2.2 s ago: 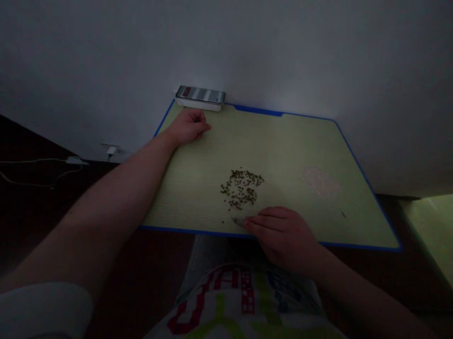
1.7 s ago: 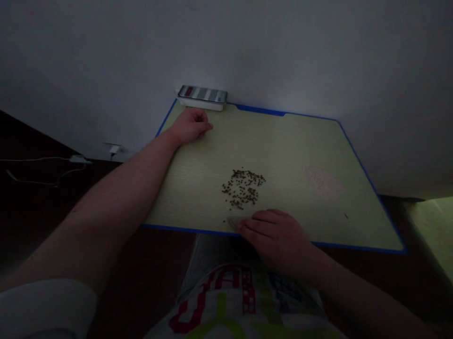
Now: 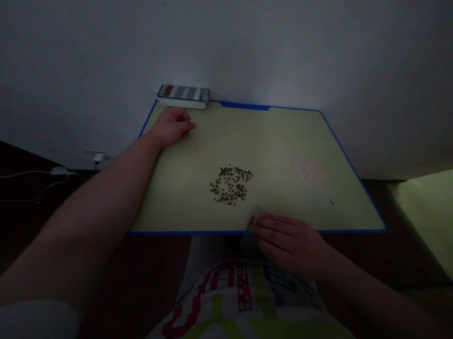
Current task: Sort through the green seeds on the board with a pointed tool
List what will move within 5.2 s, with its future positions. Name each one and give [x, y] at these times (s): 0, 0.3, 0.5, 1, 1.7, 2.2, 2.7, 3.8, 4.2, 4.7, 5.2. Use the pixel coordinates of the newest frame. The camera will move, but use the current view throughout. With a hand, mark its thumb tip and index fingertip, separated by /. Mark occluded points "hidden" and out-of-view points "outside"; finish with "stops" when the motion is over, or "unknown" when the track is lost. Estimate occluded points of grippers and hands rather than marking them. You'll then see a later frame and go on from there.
small clear plastic scraper: [256, 218] [272, 199] [259, 203] [249, 218] [257, 228] [243, 228] [230, 226] [276, 185] [264, 201] [276, 165] [259, 186]
right hand: [262, 244]/[256, 246] [287, 201]/[272, 198] [269, 199]/[255, 196] [257, 212]/[243, 211] [269, 226]/[255, 225] [258, 243]/[245, 235] [245, 244]/[234, 238] [292, 201]/[274, 188] [286, 222]/[263, 204] [286, 176]/[272, 166] [275, 202]/[259, 188]

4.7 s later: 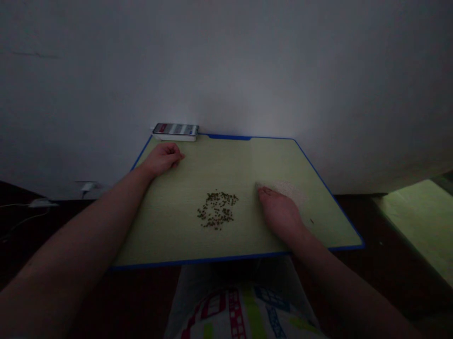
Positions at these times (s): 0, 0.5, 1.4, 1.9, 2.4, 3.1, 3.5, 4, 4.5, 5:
small clear plastic scraper: [259, 188] [245, 209] [236, 211] [232, 231] [244, 244] [242, 248] [250, 242] [244, 244] [243, 246] [238, 247]
right hand: [268, 198]/[256, 189] [260, 224]/[245, 211] [254, 223]/[237, 213] [251, 247]/[234, 237] [268, 258]/[248, 248] [265, 265]/[247, 256] [271, 258]/[253, 247] [266, 255]/[249, 246] [264, 261]/[246, 252] [261, 263]/[242, 253]

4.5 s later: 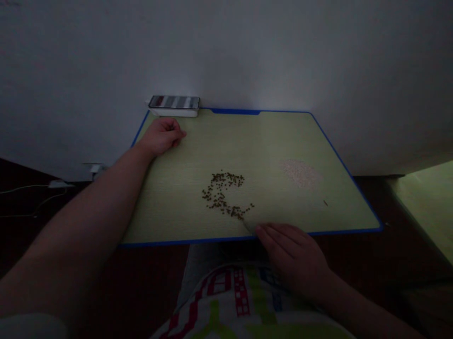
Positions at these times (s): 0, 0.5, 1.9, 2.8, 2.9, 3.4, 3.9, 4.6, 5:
small clear plastic scraper: [251, 227] [246, 229] [258, 207] [264, 211] [261, 210] [259, 222] [253, 227] [254, 222] [251, 216]
right hand: [273, 243]/[254, 233] [271, 245]/[250, 234] [277, 217]/[262, 208] [280, 221]/[264, 212] [278, 220]/[261, 211] [279, 231]/[262, 224] [275, 236]/[255, 230] [273, 232]/[258, 226] [273, 226]/[258, 220]

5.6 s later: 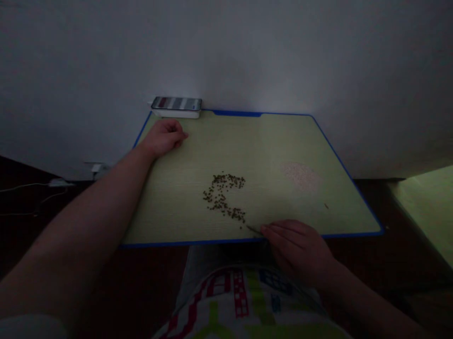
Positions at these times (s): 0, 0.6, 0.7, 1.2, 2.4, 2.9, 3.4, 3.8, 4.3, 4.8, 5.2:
small clear plastic scraper: [255, 230] [259, 214] [262, 207] [253, 222] [243, 213] [246, 204] [245, 207] [259, 188] [250, 191] [263, 183] [266, 179]
right hand: [276, 238]/[258, 232] [277, 226]/[262, 218] [280, 221]/[266, 213] [270, 234]/[255, 226] [257, 226]/[244, 218] [262, 221]/[249, 208] [262, 224]/[248, 211] [272, 205]/[260, 193] [261, 208]/[249, 194] [275, 198]/[263, 184] [279, 194]/[264, 181]

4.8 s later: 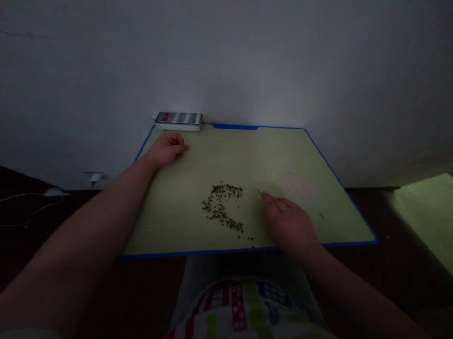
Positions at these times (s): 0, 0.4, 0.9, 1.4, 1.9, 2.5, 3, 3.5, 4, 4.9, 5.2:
small clear plastic scraper: [260, 193] [263, 189] [250, 236] [249, 240] [251, 232] [248, 231] [246, 236] stops
right hand: [272, 207]/[260, 194] [275, 203]/[261, 190] [273, 248]/[252, 240] [272, 251]/[249, 246] [273, 247]/[255, 238] [269, 247]/[252, 237] [268, 250]/[252, 242] [264, 244]/[249, 235] [267, 250]/[244, 241] [265, 247]/[248, 238] [268, 248]/[245, 239]

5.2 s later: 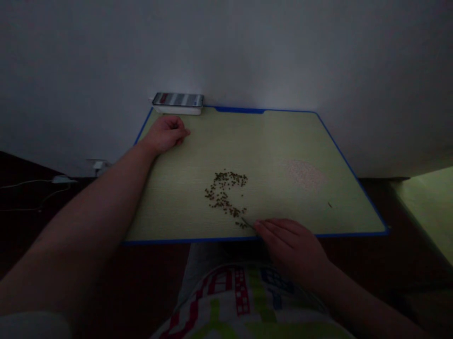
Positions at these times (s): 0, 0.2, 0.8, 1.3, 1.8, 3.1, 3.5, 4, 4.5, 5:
small clear plastic scraper: [248, 223] [251, 228] [246, 227] [251, 223] [245, 223] [254, 222] [248, 218] [252, 221] [257, 203] [250, 200]
right hand: [273, 237]/[249, 227] [275, 241]/[253, 233] [269, 241]/[250, 233] [274, 236]/[257, 227] [266, 237]/[247, 228] [272, 236]/[256, 228] [268, 233]/[251, 224] [271, 235]/[253, 226] [273, 218]/[259, 208] [269, 215]/[254, 205]

